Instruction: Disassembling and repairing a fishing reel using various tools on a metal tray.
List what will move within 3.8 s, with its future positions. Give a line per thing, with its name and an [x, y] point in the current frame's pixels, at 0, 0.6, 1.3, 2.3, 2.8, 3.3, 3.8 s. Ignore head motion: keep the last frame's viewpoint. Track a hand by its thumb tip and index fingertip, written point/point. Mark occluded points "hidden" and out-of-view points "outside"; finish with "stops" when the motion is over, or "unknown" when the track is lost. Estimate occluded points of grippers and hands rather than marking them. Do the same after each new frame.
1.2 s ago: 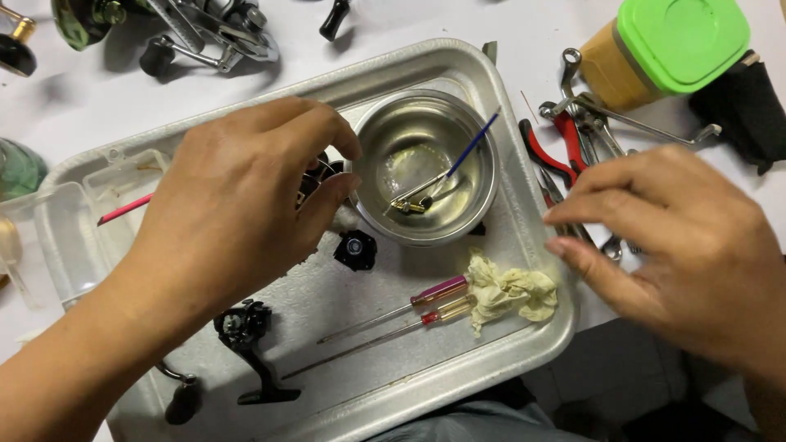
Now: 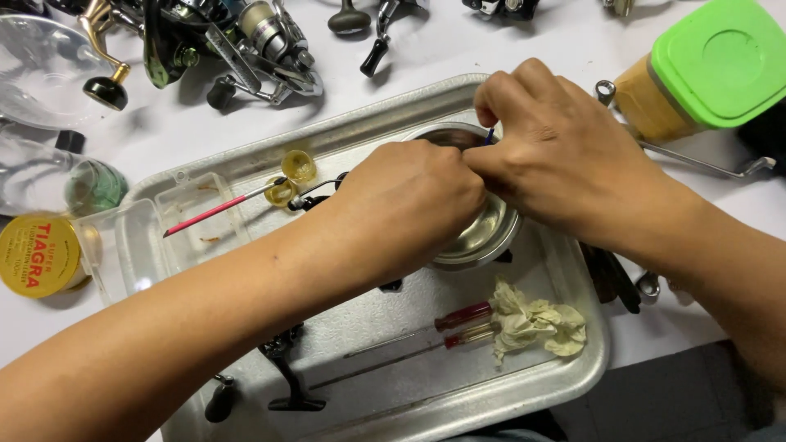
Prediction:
blue-handled small brush: [490, 135] [516, 190] [511, 202] [500, 203] [445, 173] stops
crumpled yellowish tissue: [536, 324] [536, 324] [536, 324] [536, 324] [515, 310] [454, 195] [470, 212]
small metal reel part: hidden hidden hidden [449, 208] [430, 196] hidden hidden
left hand: [448, 203]/[437, 218] [465, 205]/[448, 230] [443, 187]/[462, 165] [443, 201]/[445, 191] [422, 194]/[418, 179] [427, 201]/[438, 200] [442, 171]/[421, 189]
right hand: [476, 174]/[493, 168] [577, 161]/[584, 200] [527, 196]/[536, 192] [508, 197]/[520, 197] [520, 343]/[516, 310] [475, 218]/[461, 163] [465, 179]/[515, 213]

